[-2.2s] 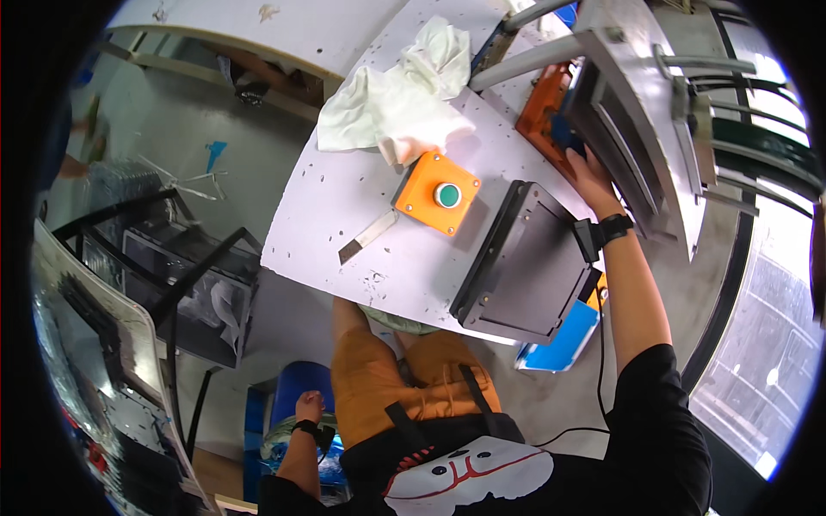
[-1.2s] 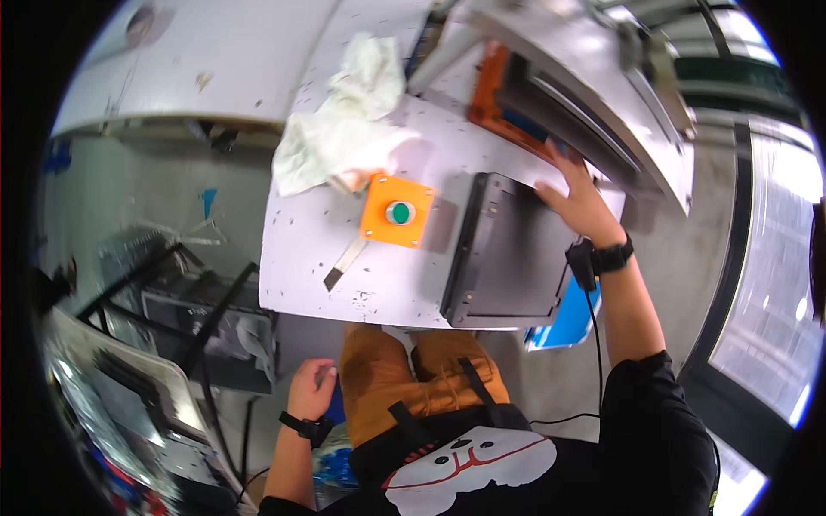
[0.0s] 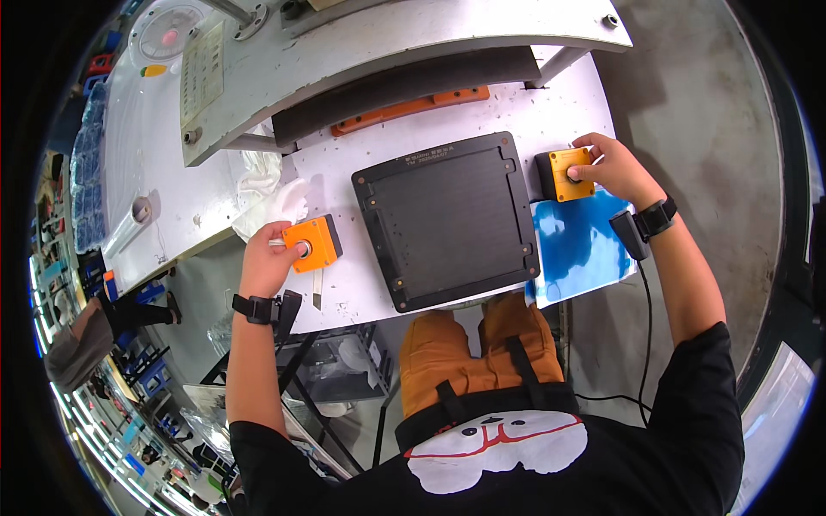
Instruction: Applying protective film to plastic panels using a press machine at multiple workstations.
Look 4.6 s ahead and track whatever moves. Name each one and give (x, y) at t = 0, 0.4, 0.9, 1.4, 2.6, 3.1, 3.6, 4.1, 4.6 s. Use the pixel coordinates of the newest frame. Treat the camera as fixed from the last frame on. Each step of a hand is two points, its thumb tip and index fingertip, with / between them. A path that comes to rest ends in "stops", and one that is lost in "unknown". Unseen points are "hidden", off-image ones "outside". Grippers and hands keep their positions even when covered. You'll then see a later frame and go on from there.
dark grey plastic panel: hidden hidden hidden (565, 500) (570, 495) (577, 492) (566, 472) stops
left hand: (301, 248)/(288, 226) (287, 245)/(282, 233) (436, 418)/(437, 418) (498, 474)/(499, 469) (574, 472)/(586, 475) (586, 469)/(592, 472) (576, 454)/(579, 450) (576, 455)/(578, 451) (584, 457)/(583, 455)
right hand: (569, 171)/(576, 147) (602, 177)/(607, 158) (485, 368)/(474, 357) (436, 462)/(427, 457) outside outside outside outside outside

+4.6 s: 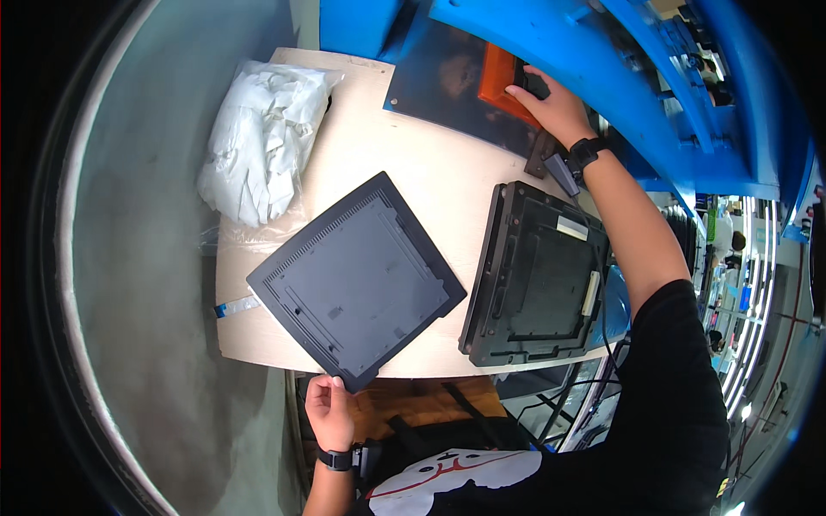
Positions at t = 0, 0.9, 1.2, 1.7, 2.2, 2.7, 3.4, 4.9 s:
dark grey plastic panel: (357, 280) (354, 276) (334, 283) (360, 286) (510, 302) (541, 344) (534, 333) (568, 288)
dark grey plastic panel: (533, 83) (542, 111) (617, 189) (677, 420) (635, 400) (627, 371) stops
left hand: (336, 379)/(339, 382) (309, 364)/(306, 359) (271, 362)/(266, 350) (288, 359)/(287, 331) (437, 358)/(434, 350) (500, 412)/(492, 397) (485, 405)/(478, 387) (478, 313)/(465, 314)
right hand: (512, 92)/(530, 66) (552, 118)/(551, 104) (568, 225)/(572, 201) (621, 434)/(640, 428) (600, 409)/(613, 398) (593, 391)/(612, 378) (591, 395)/(602, 388) (566, 325)/(580, 304)

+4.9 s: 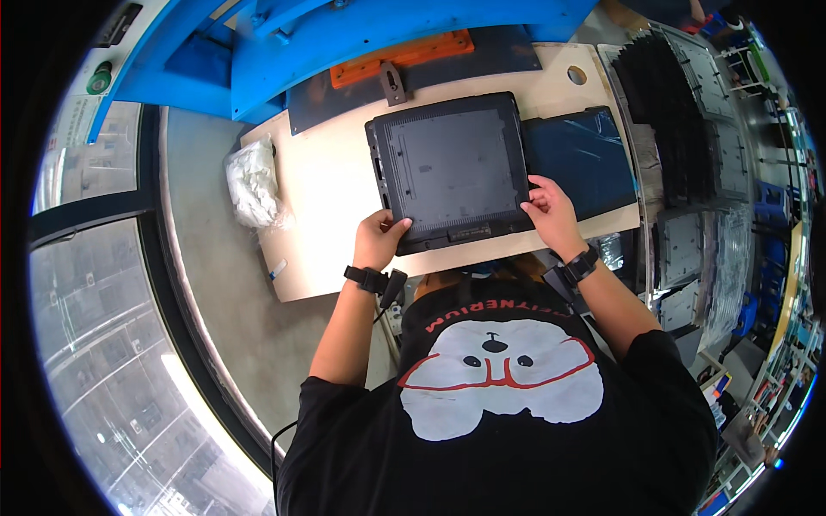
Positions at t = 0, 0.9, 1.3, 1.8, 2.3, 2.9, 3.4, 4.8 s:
dark grey plastic panel: (454, 170) (408, 65) (392, 38) (397, 43) (385, 46) (374, 20) hidden hidden
left hand: (407, 221)/(400, 225) (361, 87)/(352, 98) (340, 45)/(330, 40) (351, 62)/(334, 65) (342, 44)/(340, 27) (346, 40)/(342, 19) (317, 150)/(317, 131) (444, 232)/(446, 221)
right hand: (524, 205)/(528, 178) (470, 79)/(469, 59) (441, 36)/(447, 23) (450, 49)/(447, 34) (465, 79)/(461, 55) (490, 198)/(489, 184) (548, 209)/(545, 169) (614, 258)/(613, 254)

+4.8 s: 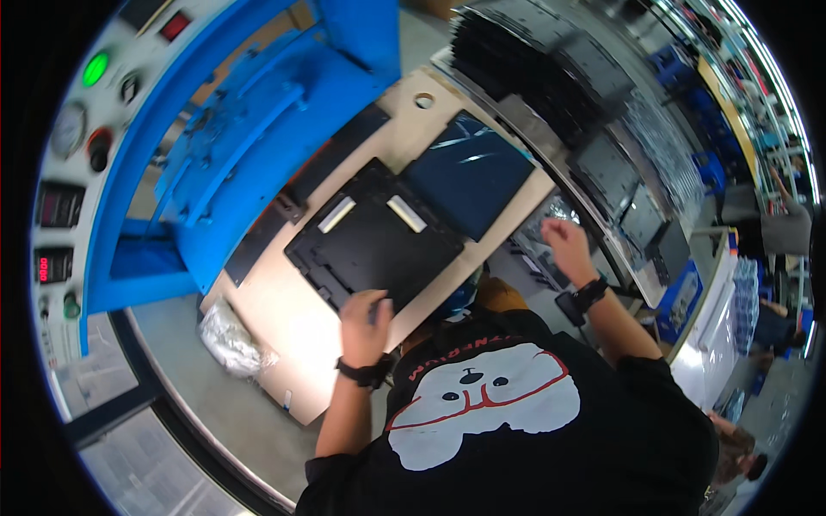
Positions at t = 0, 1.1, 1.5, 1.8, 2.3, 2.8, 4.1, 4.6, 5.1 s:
grey ribbed sheet: (641, 217) (645, 219) (645, 219) (647, 218) (654, 214) (669, 202) (618, 319) (631, 319) (634, 303)
blue protective film: hidden hidden hidden hidden hidden (676, 202) (609, 313) (610, 302) (614, 280)
left hand: (383, 303)/(380, 294) (591, 257)/(589, 252) (577, 253)/(574, 249) (566, 254)/(563, 249) (576, 256)/(572, 252) (602, 241)/(601, 235) (609, 346)/(612, 339) (601, 334)/(602, 330) (607, 311)/(609, 306)
right hand: (545, 228)/(543, 225) (622, 249)/(631, 239) (610, 240)/(618, 231) (611, 236)/(621, 224) (646, 223)/(652, 217) (706, 222)/(704, 217) (621, 349)/(617, 339) (604, 331)/(600, 323) (609, 319)/(606, 312)

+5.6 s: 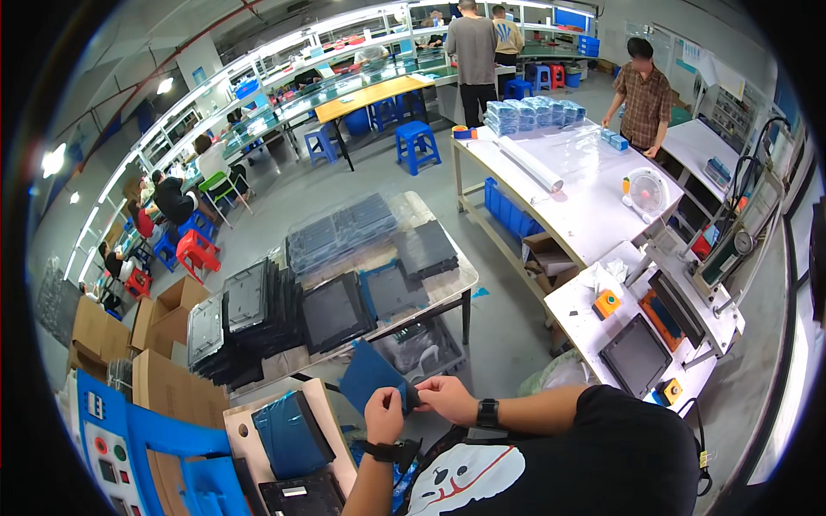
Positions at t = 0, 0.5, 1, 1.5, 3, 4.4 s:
grey ribbed sheet: (377, 383) (380, 384) (406, 391) (399, 383) (423, 397) (412, 397)
blue protective film: (374, 381) (376, 380) (401, 386) (392, 376) (382, 389) (381, 399)
left hand: (397, 392)/(398, 392) (394, 399)/(393, 398) (413, 403)/(412, 402) (411, 399)/(406, 403) (397, 388)/(393, 395) (386, 375)/(385, 389)
right hand: (418, 393)/(413, 391) (420, 408)/(407, 395) (427, 388)/(427, 400) (415, 394)/(421, 404) (422, 403)/(433, 412) (441, 390)/(454, 394)

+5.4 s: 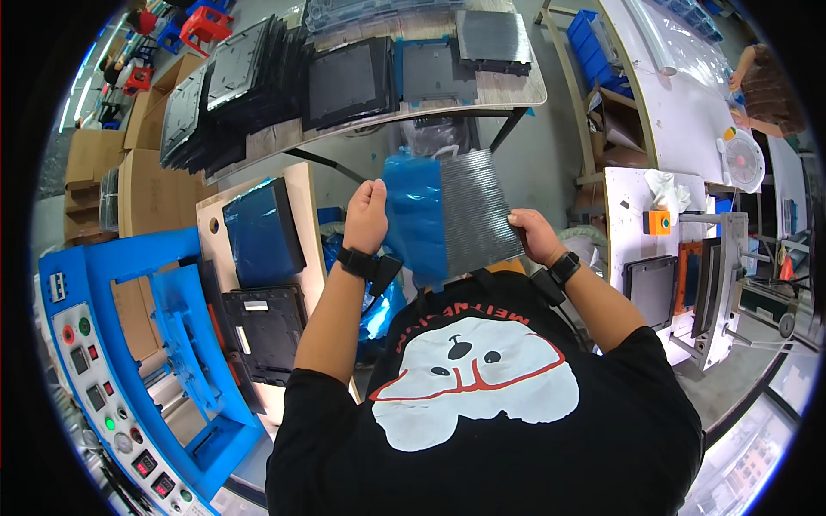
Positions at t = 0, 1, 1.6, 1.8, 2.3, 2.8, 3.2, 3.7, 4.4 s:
grey ribbed sheet: (470, 214) (510, 147) (288, 304) (273, 331) (273, 337) (266, 347) (272, 338) stops
blue protective film: (414, 217) (368, 281) hidden hidden hidden hidden hidden hidden hidden
left hand: (381, 182)/(384, 203) (348, 292)/(353, 295) (368, 319)/(369, 322) (384, 334)/(384, 334) (409, 376)/(412, 375) (306, 381)/(298, 381) (305, 373)/(272, 367) (288, 362)/(268, 359) (271, 311)/(244, 306)
right hand: (509, 218)/(500, 225) (559, 132)/(541, 136) (325, 305)/(335, 308) (299, 337)/(307, 341) (301, 348)/(316, 348) (278, 327)/(272, 323) (283, 294)/(249, 302) stops

